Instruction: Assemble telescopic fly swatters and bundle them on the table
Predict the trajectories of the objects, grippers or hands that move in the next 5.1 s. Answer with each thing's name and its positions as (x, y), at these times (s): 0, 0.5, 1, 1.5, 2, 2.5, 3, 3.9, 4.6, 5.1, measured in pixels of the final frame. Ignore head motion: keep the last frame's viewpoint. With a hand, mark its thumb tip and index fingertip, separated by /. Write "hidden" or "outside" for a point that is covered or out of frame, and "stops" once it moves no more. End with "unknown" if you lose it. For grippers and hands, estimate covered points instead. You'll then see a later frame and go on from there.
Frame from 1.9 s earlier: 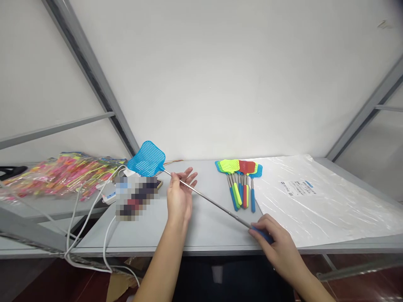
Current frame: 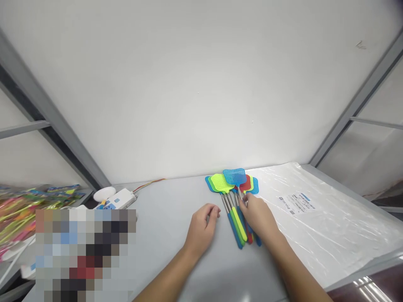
left hand: (217, 210)/(221, 216) (219, 214)/(223, 223) (218, 212)/(221, 221) (218, 211)/(221, 217) (200, 218)/(201, 203) (202, 236)/(208, 223) (181, 246)/(189, 243) (184, 261)/(180, 234) (234, 215)/(228, 198) (249, 203)/(247, 196)
right hand: (241, 199)/(243, 203) (240, 204)/(240, 199) (242, 203)/(240, 195) (251, 202)/(253, 199) (205, 250)/(200, 225) (189, 281)/(184, 244) (194, 278)/(183, 251) (189, 273)/(189, 240) (255, 208)/(254, 201) (258, 215)/(252, 209)

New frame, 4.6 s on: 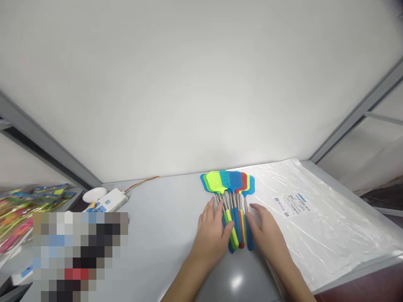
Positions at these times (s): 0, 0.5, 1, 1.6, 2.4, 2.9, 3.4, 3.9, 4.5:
blue telescopic fly swatter: (234, 200) (235, 196) (218, 205) (168, 212) (172, 213) (171, 208) (172, 198) stops
bunch of multicolored fly swatters: (232, 203) (231, 202) (215, 210) (169, 216) (174, 216) (173, 209) (174, 200) (177, 199) (177, 199)
left hand: (228, 221)/(223, 202) (244, 205)/(242, 197) (226, 217)/(226, 207) (180, 221)/(183, 210) (173, 241)/(169, 233) (161, 247)/(168, 239) (168, 252)/(177, 250) (183, 262)/(179, 237) (190, 259)/(182, 235)
right hand: (249, 213)/(249, 204) (252, 219)/(247, 210) (250, 221)/(247, 211) (204, 244)/(204, 228) (175, 231)/(173, 208) (183, 221)/(169, 204) (186, 206)/(169, 189) (195, 272)/(193, 238) (200, 270)/(198, 239)

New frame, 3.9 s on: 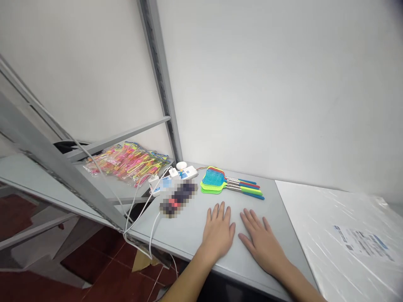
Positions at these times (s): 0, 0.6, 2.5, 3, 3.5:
blue telescopic fly swatter: (228, 182) (228, 182) (225, 181) (241, 191) (244, 199)
left hand: (233, 223)/(232, 208) (238, 224)/(233, 208) (225, 179)/(228, 181) (243, 190)/(245, 190) (248, 203)/(246, 198)
right hand: (241, 235)/(240, 214) (245, 236)/(244, 217) (256, 214)/(250, 213) (267, 203)/(264, 195) (264, 204)/(264, 205)

